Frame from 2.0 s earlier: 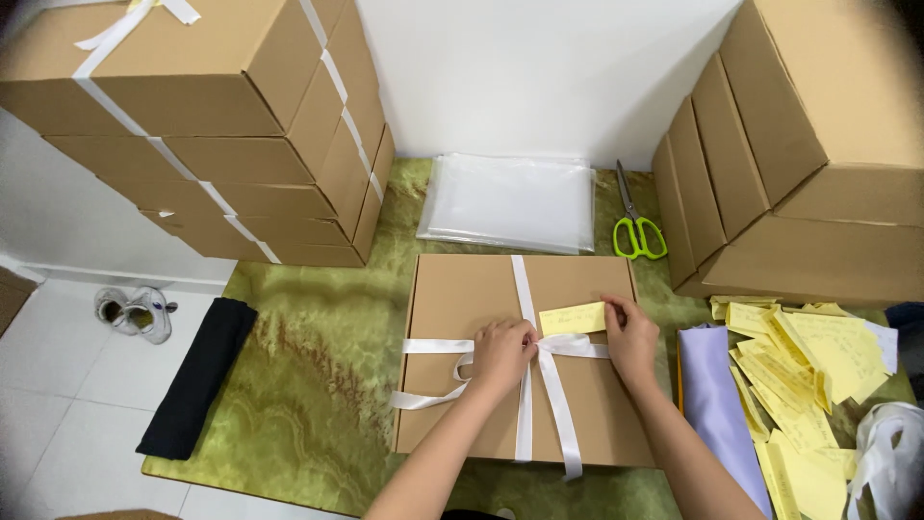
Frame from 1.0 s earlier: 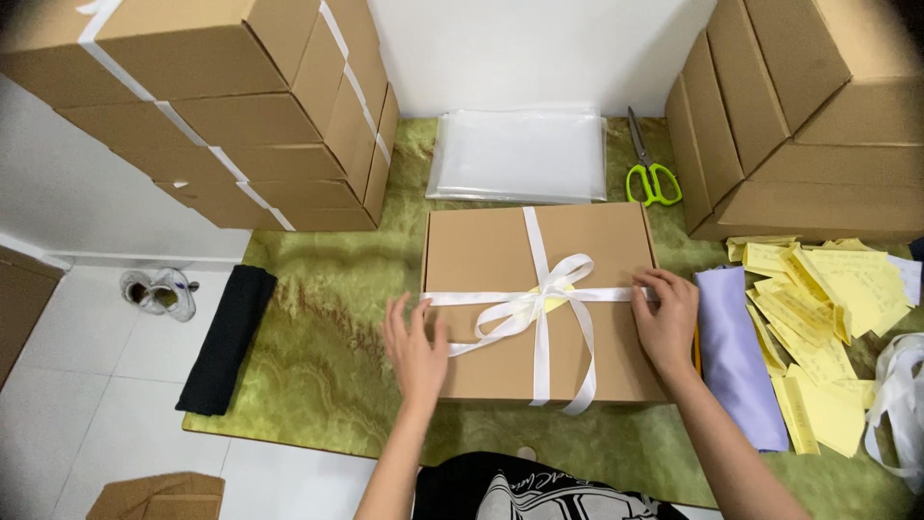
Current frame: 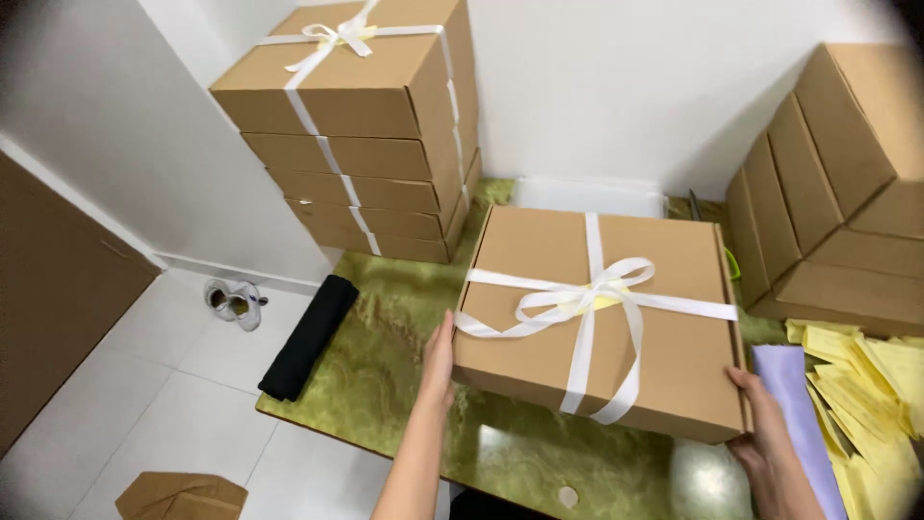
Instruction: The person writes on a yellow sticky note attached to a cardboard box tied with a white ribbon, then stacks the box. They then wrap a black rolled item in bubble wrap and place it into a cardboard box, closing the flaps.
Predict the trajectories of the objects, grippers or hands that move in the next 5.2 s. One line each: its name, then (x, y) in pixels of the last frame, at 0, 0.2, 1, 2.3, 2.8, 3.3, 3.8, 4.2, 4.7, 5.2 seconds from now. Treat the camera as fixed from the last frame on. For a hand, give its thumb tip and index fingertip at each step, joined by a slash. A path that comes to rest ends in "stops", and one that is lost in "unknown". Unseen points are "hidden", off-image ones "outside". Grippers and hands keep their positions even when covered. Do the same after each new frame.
cardboard box tied with white ribbon: (598, 315) (609, 235) outside (347, 30) (345, 55) stops
yellow sticky note: (601, 299) (606, 212) outside outside stops
clear plastic zip bag: (589, 198) (589, 198) (589, 198) (589, 198) (589, 198) (589, 198) (589, 226) (602, 253) (603, 260) (610, 265)
left hand: (447, 313)/(460, 315) (404, 240)/(427, 233) outside (190, 34)/(180, 37) (487, 231)/(493, 223) (538, 229)/(518, 227) (522, 234)/(509, 241) (546, 263)/(541, 272) (572, 227)/(531, 234) (583, 226)/(582, 217)
right hand: (730, 371)/(722, 372) (772, 292)/(747, 288) outside outside/(428, 25) (620, 251)/(630, 248) (666, 260)/(672, 258) (657, 261)/(661, 264) (681, 281)/(677, 274) (666, 299)/(659, 297) (648, 309)/(655, 291)

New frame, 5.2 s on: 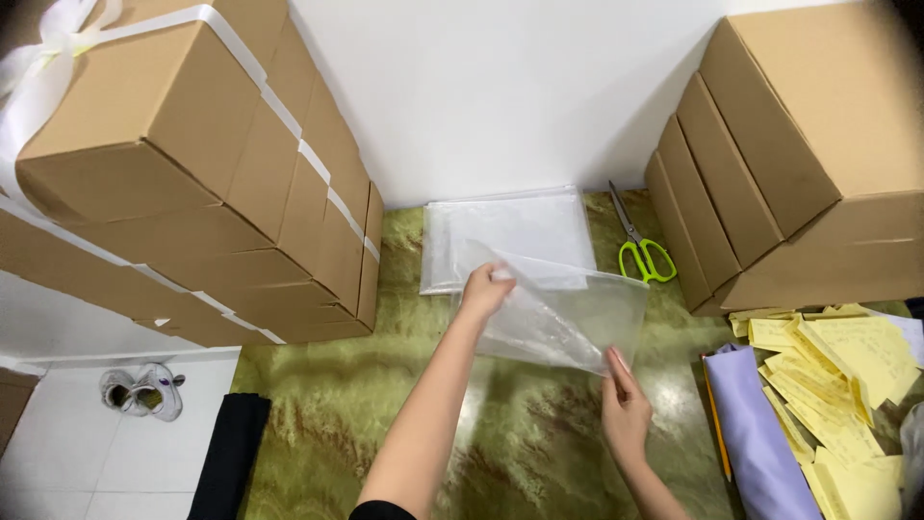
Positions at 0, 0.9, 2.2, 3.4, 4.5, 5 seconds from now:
clear plastic zip bag: (552, 311) (511, 351) (496, 384) (465, 353) (480, 342) (519, 332)
left hand: (513, 281)/(509, 265) (418, 407)/(400, 377) (482, 497)/(443, 459) (502, 464)/(500, 428) (559, 454)/(551, 454) (416, 450)/(407, 456)
right hand: (607, 378)/(609, 350) (625, 403)/(640, 383) (569, 458)/(566, 465) (576, 431)/(567, 442) (579, 443)/(576, 454) (626, 439)/(626, 445)

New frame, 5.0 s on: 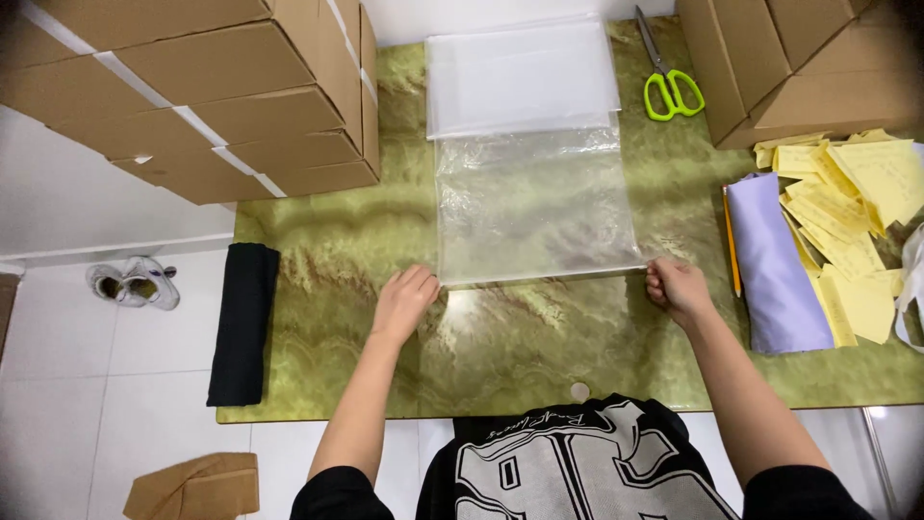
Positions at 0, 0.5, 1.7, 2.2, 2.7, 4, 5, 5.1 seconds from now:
clear plastic zip bag: (534, 181) (539, 191) (545, 169) (516, 171) (511, 170) (494, 192) (506, 180) (509, 182)
black fabric roll: (244, 324) (244, 324) (244, 324) (244, 324) (254, 315) (609, 257) (584, 308) (584, 288)
left hand: (438, 285)/(430, 290) (499, 308)/(490, 288) (512, 262)/(510, 262) (389, 274)/(383, 263) (257, 331)/(226, 345) (589, 278)/(572, 256) (484, 271)/(511, 234) (490, 278)/(524, 241)
right hand: (645, 265)/(645, 271) (653, 266)/(654, 273) (507, 172)/(530, 112) (515, 261)/(542, 190) (514, 275)/(520, 237) (593, 225)/(607, 236) (557, 300)/(570, 275) (559, 265)/(575, 263)

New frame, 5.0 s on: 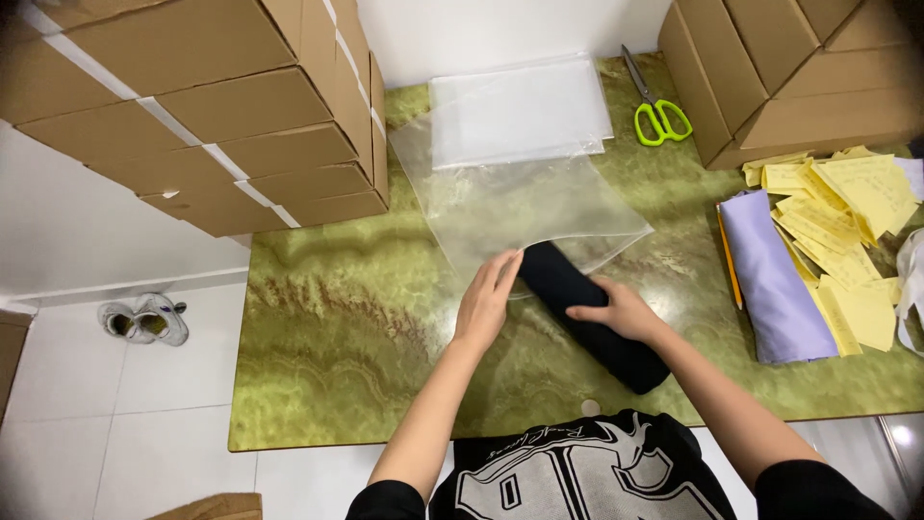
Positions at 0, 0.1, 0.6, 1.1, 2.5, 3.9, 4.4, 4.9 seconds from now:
clear plastic zip bag: (513, 202) (515, 203) (557, 235) (569, 247) (555, 243) (565, 253) (560, 266) (559, 264)
black fabric roll: (593, 316) (592, 297) (562, 234) (558, 232) (533, 162) stops
left hand: (494, 289)/(519, 252) (500, 296)/(531, 257) (548, 333)/(573, 316) (506, 296)/(497, 309) (481, 285)/(487, 298) (488, 308)/(486, 314) (476, 309)/(476, 313) (471, 296)/(460, 296)
right hand: (566, 315)/(577, 291) (566, 281)/(581, 280) (560, 233)/(569, 251) (559, 285)/(564, 249) (585, 267)/(622, 221) (542, 224)/(562, 183) (593, 340)/(605, 301) (630, 339)/(620, 350)

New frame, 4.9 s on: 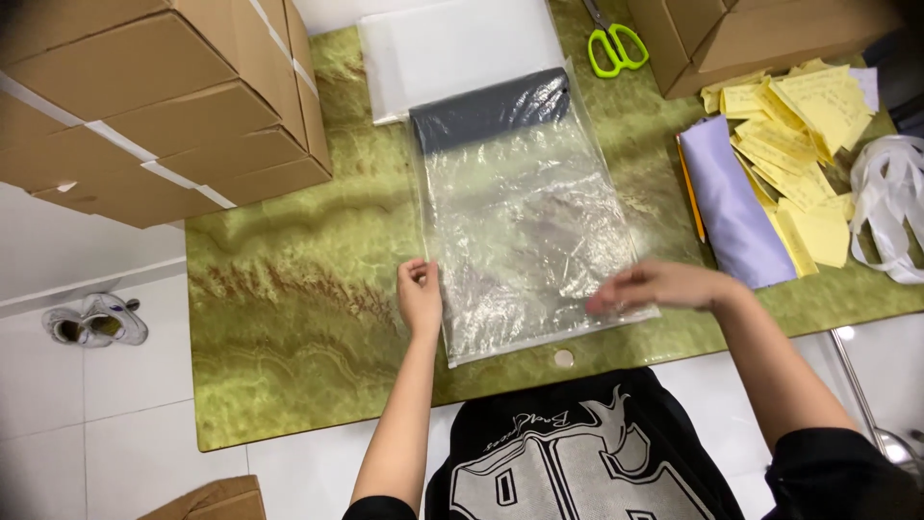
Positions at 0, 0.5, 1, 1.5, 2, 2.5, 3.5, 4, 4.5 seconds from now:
left hand: (434, 265)/(423, 265) (478, 163)/(467, 141) (472, 179)/(467, 150) (463, 191)/(448, 162) (496, 260)/(476, 228) (484, 278)/(464, 250) (450, 322)/(453, 314) (469, 286)/(465, 285) (488, 269)/(485, 274)
right hand: (599, 295)/(590, 306) (533, 143)/(534, 111) (522, 157)/(525, 129) (557, 160)/(561, 130) (502, 278)/(493, 244) (647, 267)/(642, 255) (462, 334)/(459, 322) (470, 278)/(471, 279) (495, 272)/(494, 272)

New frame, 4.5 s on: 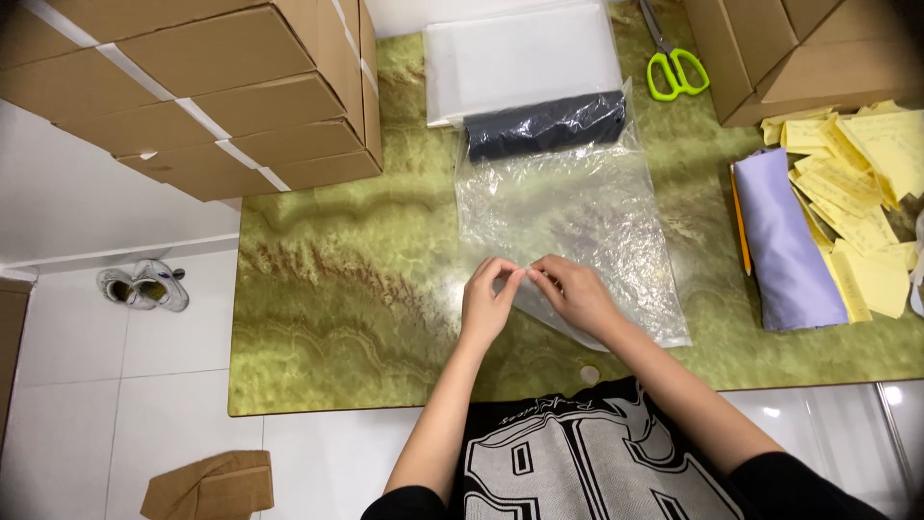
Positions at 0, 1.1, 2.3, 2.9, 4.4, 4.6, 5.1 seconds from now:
clear plastic zip bag: (566, 214) (549, 202) (558, 226) (539, 92) (541, 228) (544, 229) (543, 251)
black fabric roll: (544, 126) (544, 126) (544, 126) (536, 114) (535, 195) (538, 197) (535, 223)
left hand: (524, 271)/(521, 276) (435, 236)/(438, 240) (463, 216)/(458, 219) (422, 64)/(427, 75) (455, 173)/(445, 183) (456, 180)/(445, 186) (452, 215)/(436, 217)
right hand: (530, 275)/(529, 275) (667, 290)/(668, 288) (658, 201)/(659, 212) (686, 45)/(679, 62) (607, 153)/(613, 159) (609, 153)/(618, 161) (617, 188)/(625, 193)

